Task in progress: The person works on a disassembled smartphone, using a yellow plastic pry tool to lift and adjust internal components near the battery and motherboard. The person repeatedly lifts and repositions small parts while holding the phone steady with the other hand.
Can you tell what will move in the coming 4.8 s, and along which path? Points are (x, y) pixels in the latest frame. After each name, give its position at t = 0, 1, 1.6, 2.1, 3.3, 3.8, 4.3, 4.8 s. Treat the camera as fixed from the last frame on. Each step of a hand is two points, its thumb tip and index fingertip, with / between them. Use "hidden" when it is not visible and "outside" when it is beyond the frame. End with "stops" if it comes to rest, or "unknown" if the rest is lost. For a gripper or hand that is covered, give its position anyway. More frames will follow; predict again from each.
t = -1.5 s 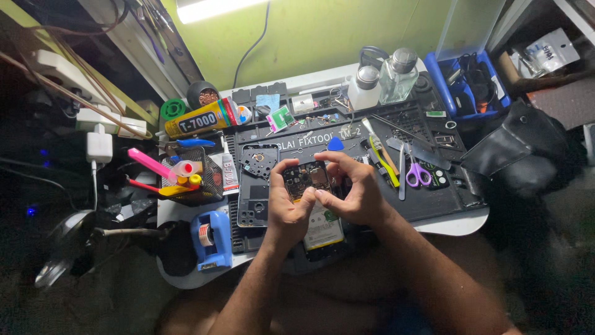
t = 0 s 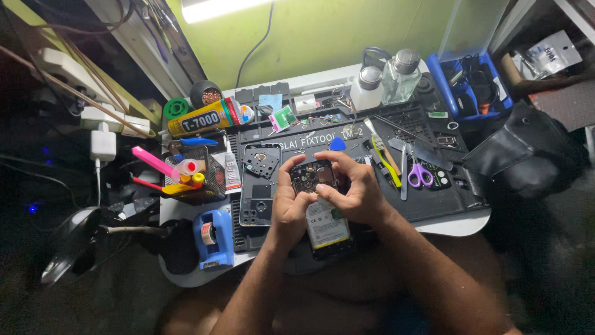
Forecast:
right hand: (319, 188)/(316, 159) (319, 186)/(317, 159) (320, 187)/(317, 160) (334, 176)/(313, 153) (324, 186)/(317, 155) (325, 190)/(316, 160) (326, 191)/(315, 164) (331, 174)/(314, 162)

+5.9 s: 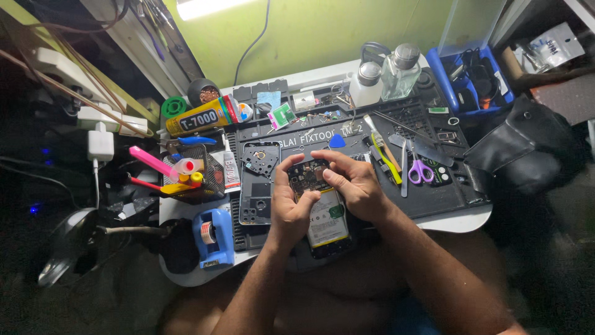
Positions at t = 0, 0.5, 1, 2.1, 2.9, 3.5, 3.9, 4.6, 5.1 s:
opened smartphone with exposed battery: (321, 207) (321, 203) (319, 200) (321, 204) (321, 205) (321, 203) (318, 199) (308, 181) (308, 172)
left hand: (319, 195)/(305, 159) (313, 199)/(293, 158) (309, 204)/(288, 159) (313, 205)/(297, 160) (312, 206)/(295, 162) (319, 190)/(299, 154) (308, 183)/(286, 153) (308, 187)/(256, 157) (302, 182)/(272, 155)
right hand: (327, 172)/(313, 158) (318, 182)/(323, 180) (324, 187)/(324, 177) (316, 184)/(325, 180) (318, 180)/(327, 181) (323, 174)/(329, 168) (327, 167)/(329, 158) (330, 171)/(327, 151) (329, 166)/(322, 155)

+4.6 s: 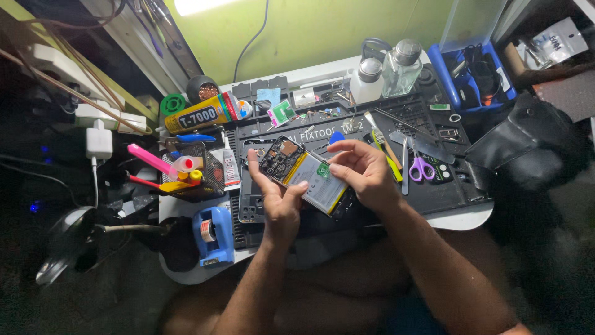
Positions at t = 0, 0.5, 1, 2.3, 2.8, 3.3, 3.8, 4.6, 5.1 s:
left hand: (308, 184)/(255, 154) (302, 180)/(271, 153) (321, 184)/(280, 157) (319, 182)/(281, 158) (318, 183)/(280, 157) (317, 185)/(279, 157) (316, 185)/(280, 157) (315, 184)/(283, 155) (319, 189)/(285, 157)
right hand: (330, 168)/(327, 148) (329, 163)/(322, 152) (312, 188)/(310, 169) (318, 197)/(307, 174) (317, 196)/(306, 174) (315, 205)/(301, 178) (316, 205)/(302, 177) (314, 205)/(301, 179) (319, 204)/(323, 168)

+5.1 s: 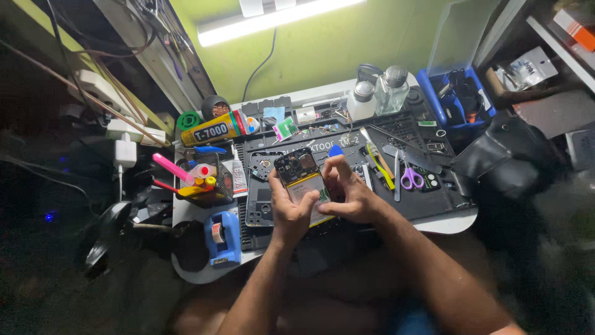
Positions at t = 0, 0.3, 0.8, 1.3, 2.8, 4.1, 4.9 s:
opened smartphone with exposed battery: (307, 189) (309, 191) (311, 193) (310, 194) (309, 192) (318, 183) (318, 188)
left hand: (320, 196)/(290, 167) (324, 196)/(294, 167) (321, 200)/(295, 169) (319, 200)/(296, 169) (314, 194)/(274, 160) (329, 199)/(285, 153) (327, 195)/(287, 153)
right hand: (319, 210)/(323, 178) (316, 203)/(322, 171) (324, 204)/(326, 169) (323, 205)/(325, 171) (324, 211)/(323, 176) (334, 223)/(318, 168) (322, 192)/(318, 188)

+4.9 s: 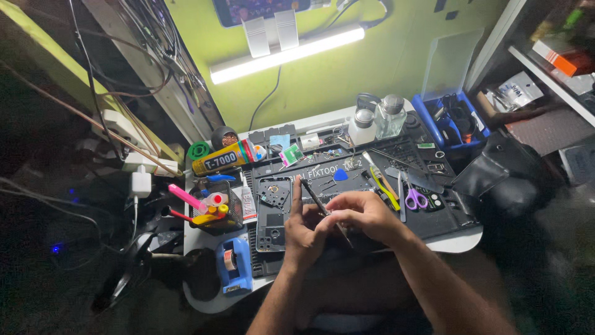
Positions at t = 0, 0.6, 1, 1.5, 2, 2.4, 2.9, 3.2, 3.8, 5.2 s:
left hand: (336, 219)/(295, 180) (345, 223)/(304, 180) (350, 232)/(310, 183) (351, 230)/(313, 182) (348, 224)/(308, 181) (352, 225)/(310, 181) stops
right hand: (331, 216)/(326, 212) (339, 209)/(338, 212) (337, 203)/(339, 215) (335, 202)/(338, 214) (344, 211)/(343, 212) (343, 205)/(344, 211) stops

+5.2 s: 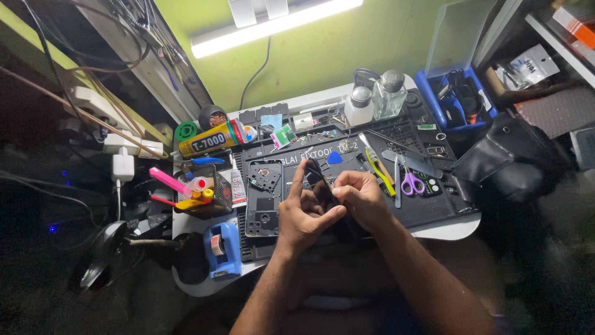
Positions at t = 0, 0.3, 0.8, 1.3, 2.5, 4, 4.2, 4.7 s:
opened smartphone with exposed battery: (326, 195) (322, 192) (307, 207) (310, 204) (315, 212) (318, 222) stops
left hand: (342, 210)/(301, 162) (338, 209)/(297, 163) (309, 202)/(306, 187) (310, 194)/(307, 187) (321, 206)/(304, 182) (319, 200)/(305, 186) stops
right hand: (333, 187)/(336, 193) (333, 184)/(335, 196) (314, 206)/(311, 201) (323, 192)/(324, 182) (325, 193)/(323, 186) (325, 201)/(320, 174) stops

